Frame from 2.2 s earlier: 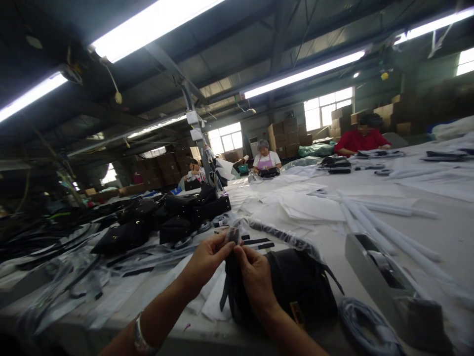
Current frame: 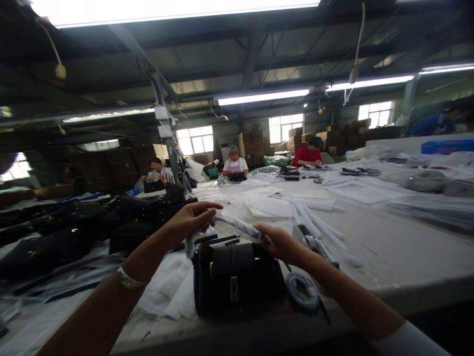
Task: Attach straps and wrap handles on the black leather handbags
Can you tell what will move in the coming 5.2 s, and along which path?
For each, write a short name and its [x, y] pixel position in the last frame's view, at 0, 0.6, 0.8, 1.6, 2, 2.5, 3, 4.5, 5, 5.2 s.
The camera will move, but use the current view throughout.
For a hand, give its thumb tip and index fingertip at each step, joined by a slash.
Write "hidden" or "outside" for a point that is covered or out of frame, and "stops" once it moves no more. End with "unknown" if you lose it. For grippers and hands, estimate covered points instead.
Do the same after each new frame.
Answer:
black leather handbag with wrapped handle: [237, 277] [237, 271] [237, 272] [238, 273] [237, 268] [238, 266] [237, 265] [245, 257] [240, 257] [237, 257]
translucent plastic strap sleeve: hidden hidden hidden hidden hidden hidden [187, 284] outside outside outside
left hand: [216, 211]/[220, 210] [198, 234]/[201, 231] [197, 233]/[202, 233] [244, 253]/[238, 239] [201, 282]/[198, 279] [197, 271]/[200, 270] [182, 274]/[185, 272] [186, 344]/[188, 341] stops
right hand: [260, 244]/[250, 228] [261, 231]/[261, 231] [260, 231]/[258, 218] [240, 204]/[244, 202] [240, 305]/[237, 304] [209, 310]/[208, 325] [205, 315]/[200, 328] [214, 301]/[212, 303] [211, 303]/[212, 322] [208, 304]/[210, 330]

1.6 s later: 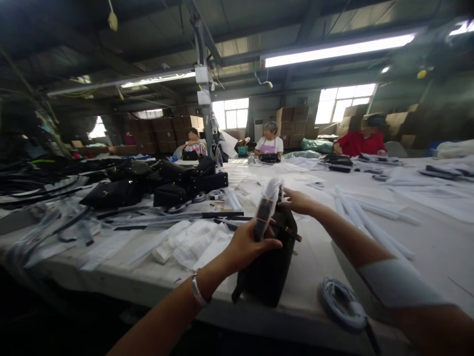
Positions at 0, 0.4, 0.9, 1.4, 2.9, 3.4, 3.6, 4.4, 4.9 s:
black leather handbag with wrapped handle: [268, 259] [267, 253] [267, 251] [268, 251] [278, 245] [274, 244] [270, 244] stops
translucent plastic strap sleeve: hidden hidden hidden [213, 250] [196, 331] [194, 334] [195, 331] [248, 292] [244, 291]
left hand: [284, 244]/[276, 225] [226, 253]/[223, 249] [223, 241]/[226, 241] [209, 240]/[212, 239] [211, 306]/[213, 303] [209, 304]/[211, 302] [211, 304]/[213, 300] [255, 258]/[260, 260] [246, 268]/[247, 269]
right hand: [280, 187]/[284, 185] [267, 292]/[261, 287] [234, 283]/[230, 294] [231, 289]/[224, 295] [240, 279]/[237, 277] [238, 279]/[236, 296] [235, 280]/[234, 303] [264, 271]/[258, 284] [252, 265]/[251, 277]

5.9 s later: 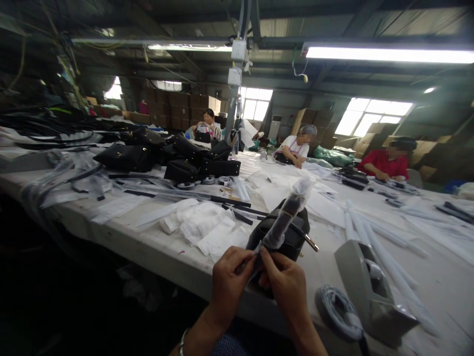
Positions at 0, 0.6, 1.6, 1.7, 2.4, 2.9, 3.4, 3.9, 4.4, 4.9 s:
black leather handbag with wrapped handle: [278, 240] [277, 239] [282, 249] [281, 249] [275, 250] [277, 249] [283, 240] [280, 241] stops
translucent plastic strap sleeve: [254, 269] [253, 262] [254, 260] [256, 259] [251, 259] [252, 259] [256, 267] [257, 266] [258, 274] [262, 275]
piece of clear tape: hidden hidden hidden hidden [405, 311] [400, 323] [267, 266] [259, 266] [260, 270] [264, 271]
left hand: [254, 257]/[257, 257] [251, 280]/[260, 269] [261, 263]/[251, 257] [261, 263]/[250, 257] [252, 262]/[242, 258] [255, 263]/[246, 258] [257, 268]/[254, 266] [255, 267]/[255, 270] [260, 272]/[251, 288] [264, 273]/[254, 292]
right hand: [262, 248]/[261, 271] [260, 249]/[259, 271] [399, 289]/[401, 278] [405, 295]/[398, 294] [425, 315]/[408, 309] [406, 330]/[406, 334] [270, 265]/[266, 280] [264, 266]/[259, 276] [262, 271]/[255, 276] [262, 278]/[253, 269]

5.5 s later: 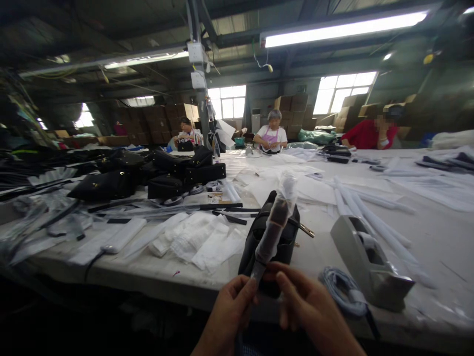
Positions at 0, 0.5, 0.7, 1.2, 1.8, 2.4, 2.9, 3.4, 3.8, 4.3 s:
black leather handbag with wrapped handle: [270, 242] [274, 246] [278, 235] [279, 244] [279, 245] [278, 242] [278, 242] [278, 241] stops
translucent plastic strap sleeve: [256, 278] [267, 294] [340, 277] hidden hidden hidden hidden hidden hidden hidden
translucent plastic strap sleeve: hidden hidden hidden hidden hidden [223, 249] [228, 265] [248, 302] [237, 320] [233, 336]
left hand: [255, 277]/[252, 296] [271, 280]/[273, 285] [235, 253]/[238, 245] [264, 277]/[260, 265] [277, 291]/[274, 288] [217, 239]/[214, 232] [232, 245]/[233, 248] [255, 269]/[256, 273] [244, 294]/[239, 294] [242, 308]/[241, 308]
right hand: [274, 271]/[265, 263] [283, 133]/[276, 153] [287, 100]/[282, 137] [265, 140]/[279, 160] [290, 265]/[289, 274] [268, 279]/[272, 294] [266, 281]/[258, 278] [264, 282]/[271, 304] [272, 271]/[263, 272] [266, 262]/[261, 259]

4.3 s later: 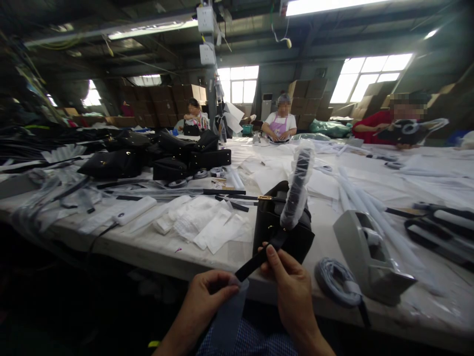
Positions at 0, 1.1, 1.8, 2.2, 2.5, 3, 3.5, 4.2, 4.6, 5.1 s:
translucent plastic strap sleeve: [230, 311] [234, 312] [231, 309] [229, 303] [239, 304] [264, 278] [264, 269] [265, 258] [261, 279] [264, 254]
left hand: [240, 288]/[239, 287] [239, 286]/[240, 282] [238, 285]/[237, 281] [236, 281]/[234, 278] [244, 281]/[244, 278] [268, 246]/[270, 247] [267, 251]/[266, 251] [266, 269]/[275, 257] [267, 254]/[266, 257] [271, 258]/[263, 255]
right hand: [267, 248]/[262, 245] [269, 250]/[265, 248] [268, 248]/[264, 251] [268, 247]/[267, 261] [262, 250]/[264, 271] [280, 258]/[274, 253] [270, 248]/[268, 255] [268, 243]/[270, 266] [268, 243]/[266, 262] [407, 258]/[402, 262]

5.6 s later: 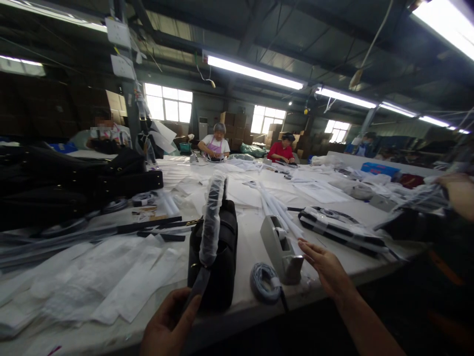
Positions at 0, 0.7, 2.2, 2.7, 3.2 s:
translucent plastic strap sleeve: [197, 290] [196, 292] [200, 298] [203, 299] [204, 303]
piece of clear tape: [297, 242] [298, 277] [202, 286] [204, 288] [206, 287]
left hand: [201, 294]/[196, 291] [202, 296]/[196, 293] [199, 293]/[199, 314] [203, 296]/[202, 319] [204, 296]/[212, 308]
right hand: [299, 242]/[295, 243] [296, 277]/[297, 277] [205, 287]/[200, 287] [201, 287]/[198, 293] [201, 296]/[185, 298]

